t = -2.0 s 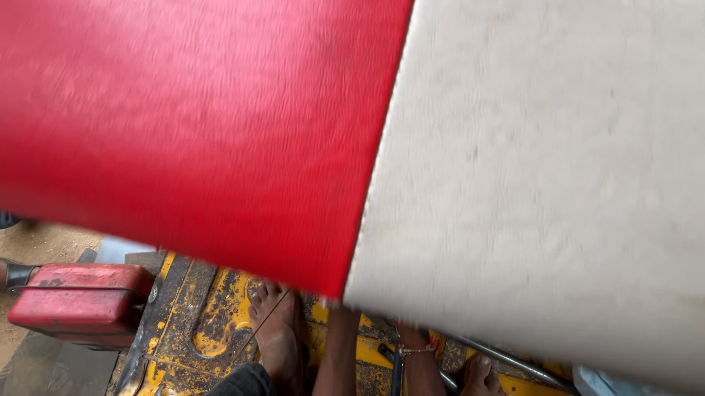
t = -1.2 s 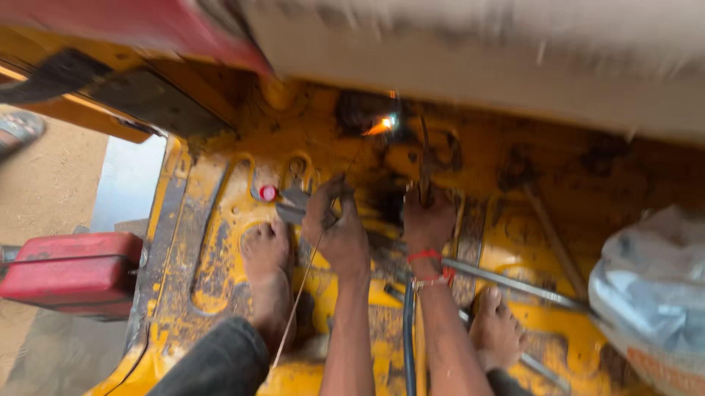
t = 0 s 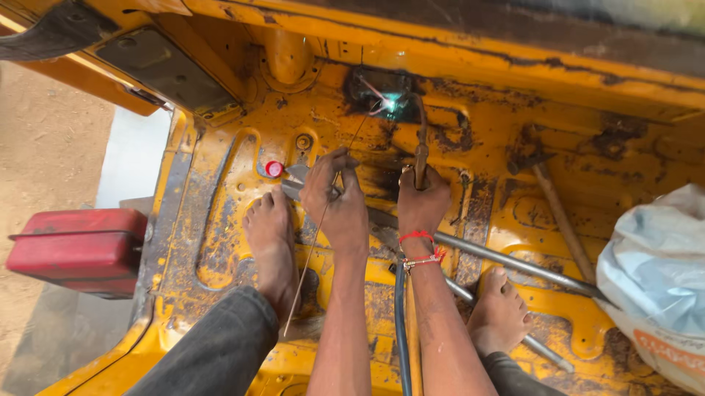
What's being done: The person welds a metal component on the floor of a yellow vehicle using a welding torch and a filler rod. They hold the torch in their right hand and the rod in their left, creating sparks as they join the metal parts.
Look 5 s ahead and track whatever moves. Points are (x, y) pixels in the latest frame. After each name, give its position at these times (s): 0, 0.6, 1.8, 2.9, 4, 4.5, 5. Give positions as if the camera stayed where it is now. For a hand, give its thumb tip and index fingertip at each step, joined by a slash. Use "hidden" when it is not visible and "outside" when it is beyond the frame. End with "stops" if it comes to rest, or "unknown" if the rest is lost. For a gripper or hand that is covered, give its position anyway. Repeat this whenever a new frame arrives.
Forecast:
brass gas welding torch: (421, 161) (426, 157) (424, 162) (418, 166) (426, 166) (465, 172) (470, 174)
thin metal filler rod: (324, 211) (334, 203) (343, 199) (341, 199) (340, 204) (350, 215) (351, 217)
left hand: (347, 165)/(350, 161) (356, 165)/(363, 156) (363, 164)/(369, 153) (362, 163)/(367, 154) (362, 163)/(368, 158) (368, 172)/(373, 161) (369, 174)/(374, 161)
right hand: (409, 170)/(412, 177) (415, 164)/(417, 172) (410, 167)/(415, 169) (402, 170)/(410, 172) (410, 168)/(414, 173) (448, 171)/(448, 178) (455, 169)/(452, 172)

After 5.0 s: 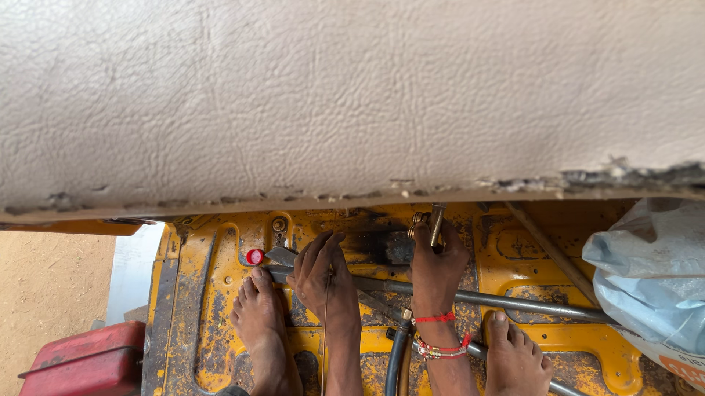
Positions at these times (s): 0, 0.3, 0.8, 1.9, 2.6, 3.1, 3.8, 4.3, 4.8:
brass gas welding torch: (435, 225) (433, 226) (390, 250) (391, 240) (364, 254) (363, 251) (373, 252) stops
thin metal filler rod: (326, 295) (327, 296) (327, 299) (316, 293) (314, 302) stops
left hand: (336, 248)/(338, 235) (336, 247)/(337, 235) (335, 250)/(337, 241) (326, 247)/(331, 237) (324, 253)/(326, 242) stops
right hand: (419, 225)/(418, 227) (417, 228)/(416, 229) (397, 269)/(376, 260) (393, 256)/(383, 258) (359, 260)/(357, 241) (361, 268)/(358, 249) (374, 268)/(370, 243) stops

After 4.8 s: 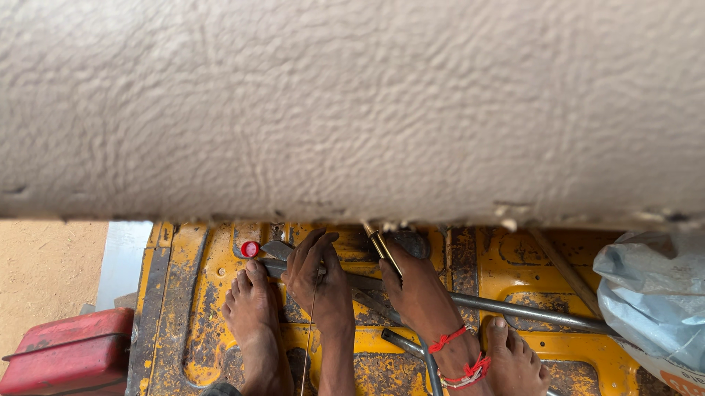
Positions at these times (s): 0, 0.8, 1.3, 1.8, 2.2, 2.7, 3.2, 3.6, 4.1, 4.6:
brass gas welding torch: (380, 245) (380, 243) (381, 244) (383, 247) (383, 247) (384, 251) (401, 250) (400, 227) (392, 219) (392, 219)
thin metal filler rod: (314, 297) (314, 295) (313, 294) (313, 296) (313, 297) (312, 298) (312, 301) (315, 279) (309, 276) (308, 275)
left hand: (328, 245)/(331, 237) (328, 245)/(332, 236) (328, 244)/(330, 234) (327, 245)/(329, 236) (327, 247)/(330, 238) (325, 247)/(326, 237) (328, 243)/(325, 233) (326, 242)/(328, 239) (315, 238)/(318, 233) (313, 237)/(316, 228)
right hand: (382, 265)/(379, 240) (382, 264)/(379, 242) (382, 264)/(379, 243) (383, 266)/(380, 247) (382, 266)/(378, 246) (380, 266)/(377, 250) (403, 259)/(388, 255) (404, 265)/(383, 256) (395, 255)/(378, 248) (398, 257)/(380, 251)

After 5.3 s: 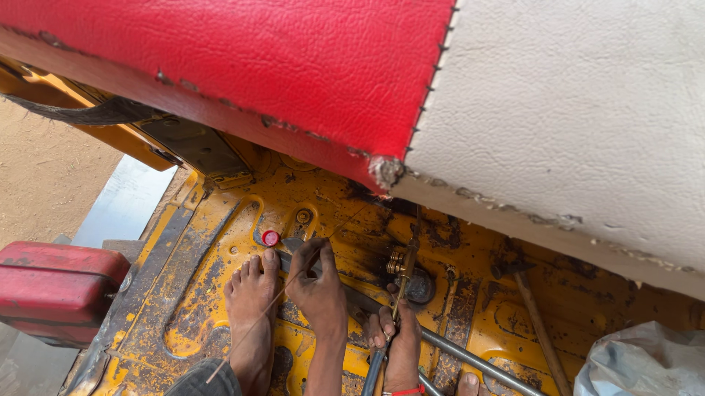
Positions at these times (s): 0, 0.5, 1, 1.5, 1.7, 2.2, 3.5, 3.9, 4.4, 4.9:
thin metal filler rod: (286, 288) (282, 280) (289, 280) (289, 279) (291, 279) (293, 279) stops

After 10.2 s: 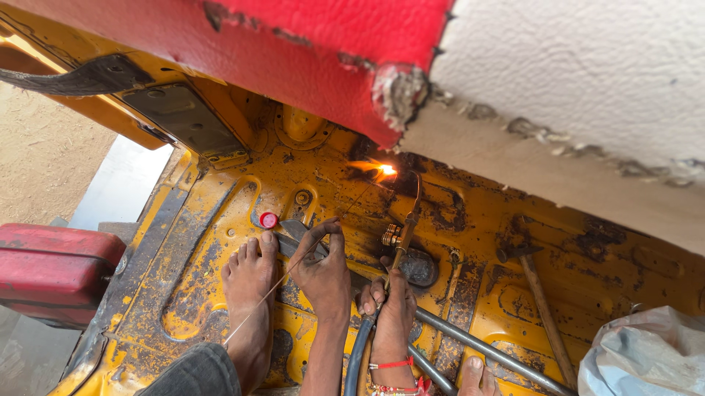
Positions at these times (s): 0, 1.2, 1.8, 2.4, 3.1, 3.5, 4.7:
brass gas welding torch: (405, 236) (403, 239) (407, 237) (424, 250) (381, 286) (393, 282) (461, 302)
thin metal filler rod: (300, 262) (301, 264) (300, 266) (287, 268) (223, 276) stops
wooden-handled hammer: (542, 303) (542, 303) (542, 303) (542, 303) (542, 303) (542, 303) (445, 226)
left hand: (336, 229)/(337, 226) (338, 231)/(339, 226) (334, 230)/(335, 224) (310, 247)/(308, 236) (358, 303)/(379, 321) (393, 326)/(378, 327) (443, 361)/(429, 364)
right hand: (395, 269)/(379, 260) (395, 268)/(376, 261) (398, 270)/(379, 260) (415, 287)/(394, 275) (390, 337)/(372, 336) (494, 317)/(495, 310) (446, 262)/(449, 249)

